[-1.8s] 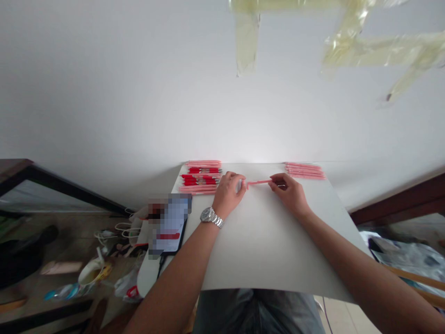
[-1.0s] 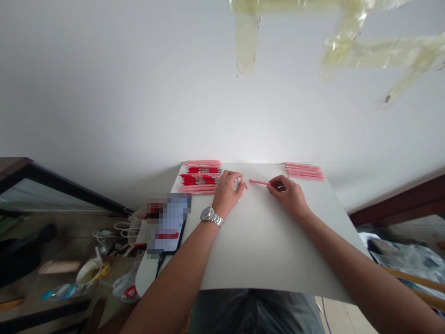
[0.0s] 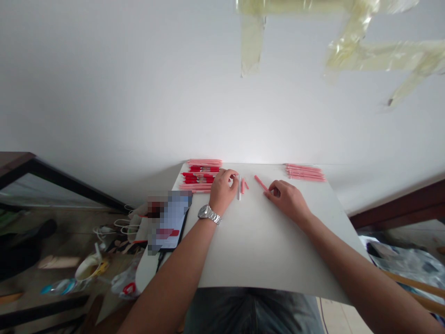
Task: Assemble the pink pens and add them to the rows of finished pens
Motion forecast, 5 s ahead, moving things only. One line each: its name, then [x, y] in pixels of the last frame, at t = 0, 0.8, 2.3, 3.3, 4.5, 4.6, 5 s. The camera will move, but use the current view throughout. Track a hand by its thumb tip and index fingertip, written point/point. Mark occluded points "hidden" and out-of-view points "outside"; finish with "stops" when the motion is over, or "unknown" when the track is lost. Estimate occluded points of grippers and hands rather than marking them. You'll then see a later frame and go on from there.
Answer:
right hand: [268, 193]/[271, 194] [272, 184]/[277, 190] [292, 172]/[297, 165] [305, 171]/[303, 171] [304, 179]/[301, 179] [303, 180]/[300, 178] [301, 178]/[299, 175]

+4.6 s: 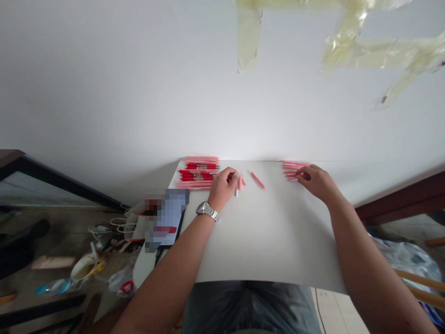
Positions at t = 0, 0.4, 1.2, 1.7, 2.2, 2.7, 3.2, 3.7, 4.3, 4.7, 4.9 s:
left hand: [237, 174]/[238, 178] [237, 174]/[238, 178] [236, 175]/[238, 178] [233, 174]/[235, 177] [234, 175]/[236, 176] [235, 175]/[236, 177] [238, 175]/[240, 179] [245, 179]/[246, 177] [249, 181]/[250, 180] [249, 182]/[251, 179] [243, 179]/[244, 173]
right hand: [299, 177]/[297, 175] [298, 175]/[295, 172] [283, 176]/[283, 176] [269, 180]/[274, 185] [268, 182]/[272, 185] [264, 185]/[262, 180] [266, 186]/[266, 186] [267, 185]/[265, 185] [265, 186]/[263, 179] stops

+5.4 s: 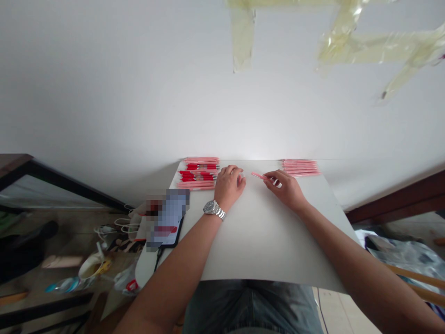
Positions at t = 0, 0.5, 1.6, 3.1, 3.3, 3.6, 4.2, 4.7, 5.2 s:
small white pen insert: hidden hidden hidden [237, 170] [239, 170] [243, 172] [247, 175] [249, 177] hidden

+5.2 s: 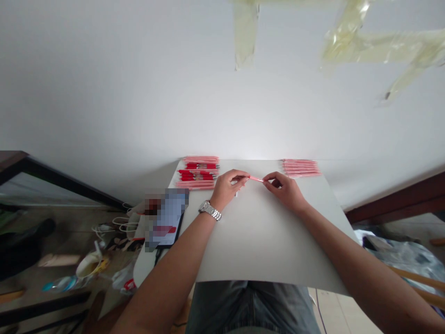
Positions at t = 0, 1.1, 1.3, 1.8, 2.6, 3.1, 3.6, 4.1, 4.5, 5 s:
pink pen barrel: [258, 179] [268, 171] [269, 172] [266, 173] [265, 174] [264, 174] [265, 175] [263, 177] [260, 179] [258, 180]
small pink pen push button: [243, 183] [243, 183] [243, 183] [243, 183] [244, 185] [247, 184] [249, 183] [245, 176] [244, 170] [240, 168]
left hand: [249, 178]/[249, 177] [241, 173]/[242, 173] [240, 172]/[242, 174] [240, 178]/[242, 175] [241, 184]/[245, 182] [247, 185]/[248, 185] [248, 183]/[249, 184] [245, 176]/[245, 176] [241, 173]/[245, 169] [241, 170]/[241, 167]

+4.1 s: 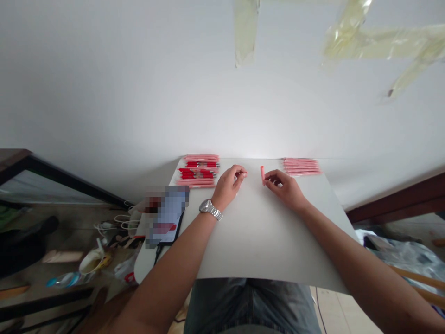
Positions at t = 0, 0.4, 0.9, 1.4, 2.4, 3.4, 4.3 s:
small pink pen push button: [245, 174] [244, 169] [240, 166] [243, 170] [251, 176] hidden hidden
left hand: [245, 175]/[245, 174] [241, 172]/[245, 168] [241, 168]/[241, 166] [245, 170]/[242, 170] [251, 177]/[251, 176] [241, 170]/[244, 170] [241, 171]/[244, 170]
right hand: [265, 182]/[265, 180] [264, 184]/[264, 181] [263, 186]/[262, 179] [263, 185]/[262, 183] [264, 184]/[262, 183] [267, 180]/[268, 179] [268, 179]/[273, 163]

